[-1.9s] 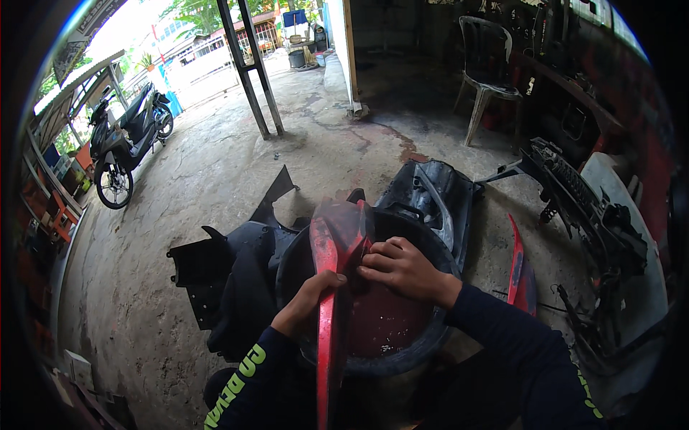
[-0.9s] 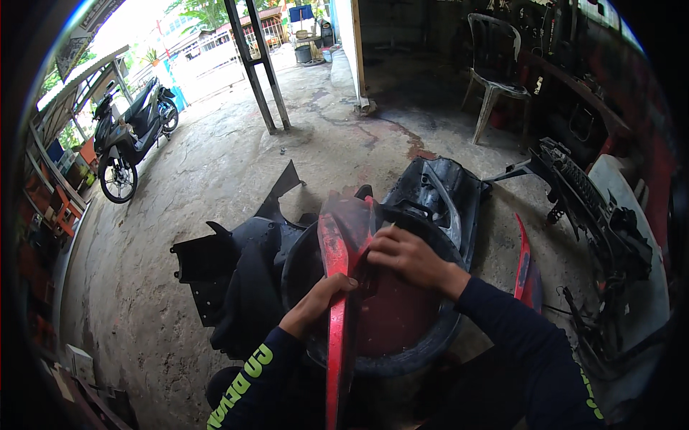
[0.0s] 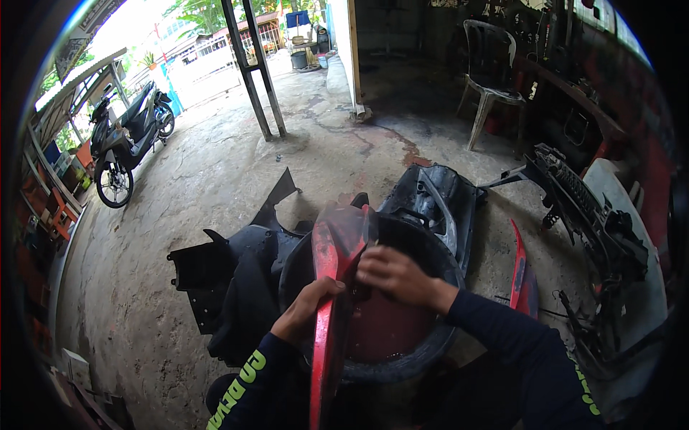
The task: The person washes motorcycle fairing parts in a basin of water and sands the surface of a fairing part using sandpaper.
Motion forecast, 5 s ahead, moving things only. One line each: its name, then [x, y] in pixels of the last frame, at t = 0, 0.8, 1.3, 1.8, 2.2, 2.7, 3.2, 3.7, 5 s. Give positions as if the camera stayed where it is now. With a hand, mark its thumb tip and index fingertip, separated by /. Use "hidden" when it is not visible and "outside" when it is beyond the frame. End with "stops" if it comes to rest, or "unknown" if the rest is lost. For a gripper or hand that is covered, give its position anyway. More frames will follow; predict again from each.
left hand: [337, 276]/[353, 286] [337, 278]/[353, 287] [338, 278]/[354, 286] [332, 281]/[350, 283] [335, 281]/[353, 288] [335, 277]/[355, 285] [337, 282]/[355, 270] [337, 277]/[353, 287] [338, 282]/[353, 283]

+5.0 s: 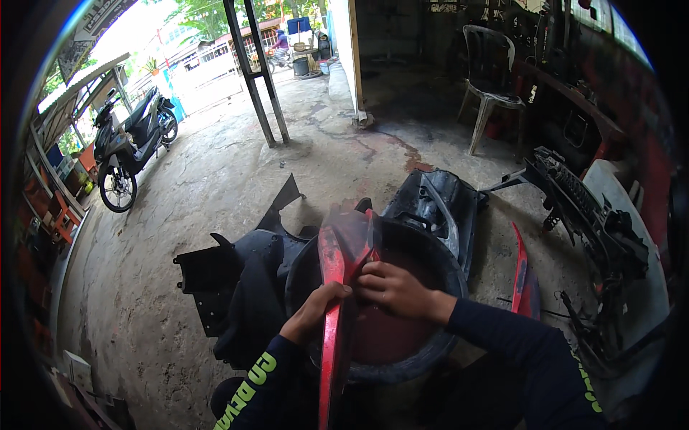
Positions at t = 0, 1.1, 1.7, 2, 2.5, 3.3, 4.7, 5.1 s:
small dark piece of sandpaper: hidden [404, 238] [403, 313] [396, 264] [380, 238] [376, 244] [374, 281] [368, 297]
right hand: [378, 283]/[365, 274] [408, 239]/[403, 235] [394, 310]/[390, 306] [404, 264]/[393, 259] [386, 269]/[377, 262] [380, 274]/[371, 264] [387, 294]/[381, 279] [383, 306]/[378, 296]

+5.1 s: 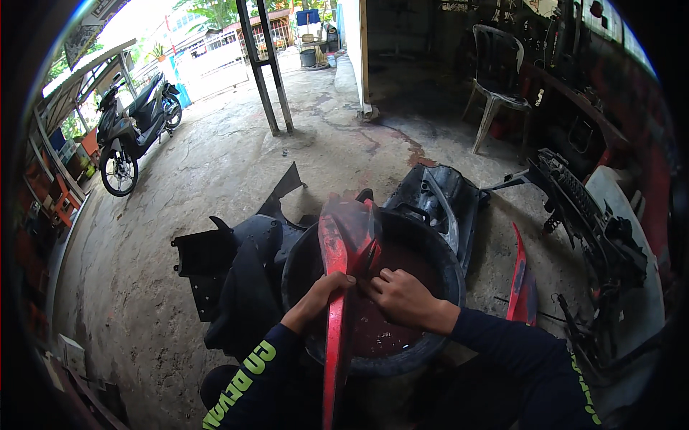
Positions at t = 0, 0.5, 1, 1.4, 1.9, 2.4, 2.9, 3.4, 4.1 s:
long red motorcycle fairing panel: [341, 267] [340, 265] [343, 266] [343, 264] [349, 267] [353, 267] [355, 269] [355, 269] [351, 273]
small dark piece of sandpaper: [365, 286] [379, 271] [392, 255] [403, 242] [386, 246] [391, 242] stops
left hand: [346, 273]/[356, 282] [348, 271]/[361, 281] [348, 279]/[361, 281] [349, 272]/[365, 276] [358, 272]/[376, 271] [363, 272]/[379, 273] [373, 275]/[388, 279] [374, 277]/[385, 281] [366, 281]/[381, 283]
right hand: [379, 296]/[374, 285] [397, 288]/[367, 278] [409, 269]/[373, 251] [399, 253]/[399, 224] [376, 258]/[391, 233] [379, 247]/[390, 240] [385, 241]/[400, 238] stops

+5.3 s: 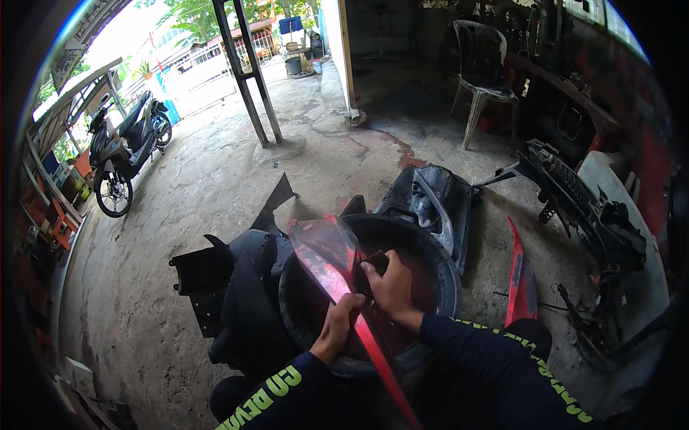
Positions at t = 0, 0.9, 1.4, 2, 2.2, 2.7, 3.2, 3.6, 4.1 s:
small dark piece of sandpaper: [376, 262] [379, 255] [380, 272] [402, 298] [407, 304] [418, 316] [376, 253] hidden hidden
left hand: [361, 294]/[370, 299] [362, 295]/[369, 300] [354, 301]/[366, 299] [360, 300]/[372, 296] [359, 300]/[367, 297] [363, 304]/[363, 298] [359, 293]/[362, 294] [353, 296]/[358, 293] [353, 294]/[358, 289]
right hand: [367, 255]/[381, 251] [367, 255]/[381, 252] [382, 272]/[373, 237] [393, 285]/[373, 254] [391, 290]/[371, 262] [413, 299]/[413, 292] [384, 257]/[377, 243] [391, 278]/[366, 243] [383, 284]/[362, 257]

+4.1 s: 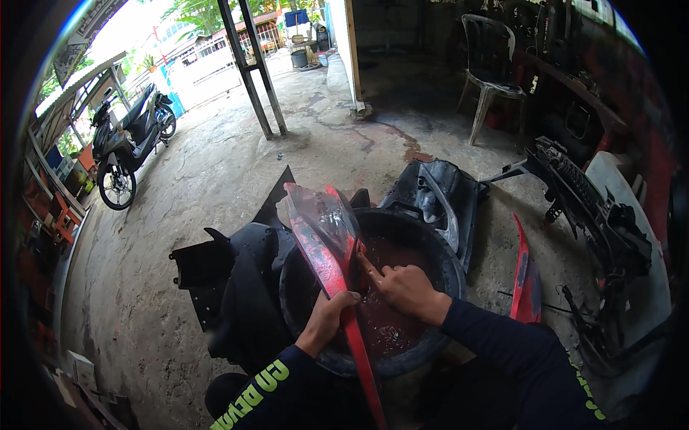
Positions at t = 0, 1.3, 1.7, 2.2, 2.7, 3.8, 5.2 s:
long red motorcycle fairing panel: [336, 273] [353, 281] [347, 281] [348, 284] [350, 285] [352, 283] [339, 285]
small dark piece of sandpaper: hidden [395, 238] [386, 254] [383, 257] [388, 258] [394, 245] [400, 249]
left hand: [353, 292]/[358, 287] [374, 303]/[382, 301] [375, 297]/[379, 299] [364, 291]/[376, 297] [367, 294]/[380, 302] [362, 291]/[379, 296] [352, 300]/[361, 302]
right hand: [384, 282]/[363, 253] [381, 237]/[396, 235] [374, 245]/[391, 242] [372, 248]/[388, 250] [378, 249]/[394, 250] [379, 251]/[394, 248] [395, 244]/[406, 240]

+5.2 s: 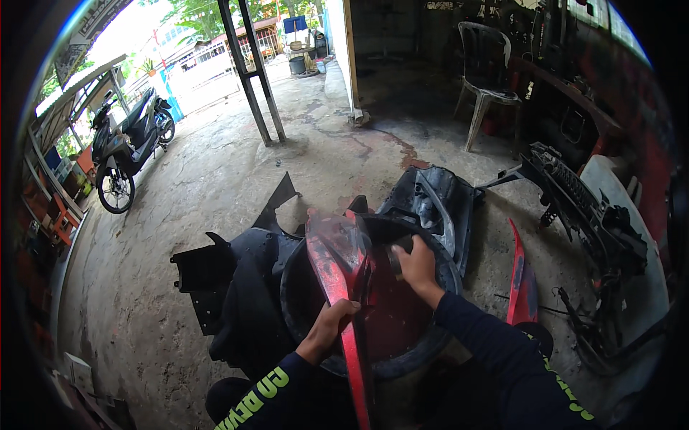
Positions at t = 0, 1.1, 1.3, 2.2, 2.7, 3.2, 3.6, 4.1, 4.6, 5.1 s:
long red motorcycle fairing panel: [341, 287] [339, 276] [339, 277] [344, 272] [338, 271] [336, 268] [334, 267] [329, 263] [328, 255] [321, 242]
small dark piece of sandpaper: [399, 254] [384, 263] hidden hidden hidden hidden hidden [371, 304] [379, 294] [375, 294]
left hand: [355, 301]/[363, 303] [358, 300]/[359, 299] [361, 299]/[363, 300] [357, 286]/[362, 289] [344, 286]/[353, 288] [344, 285]/[351, 286] [343, 280]/[347, 283] [338, 277]/[344, 279] [333, 278]/[345, 273] [336, 288]/[339, 272]
right hand: [395, 248]/[406, 244] [395, 259]/[388, 250] [408, 295]/[409, 290] [396, 278]/[375, 249] [394, 280]/[369, 253] [384, 285]/[367, 249] [381, 293]/[360, 263] [374, 301]/[348, 277] [383, 291]/[353, 274] [373, 295]/[350, 266]

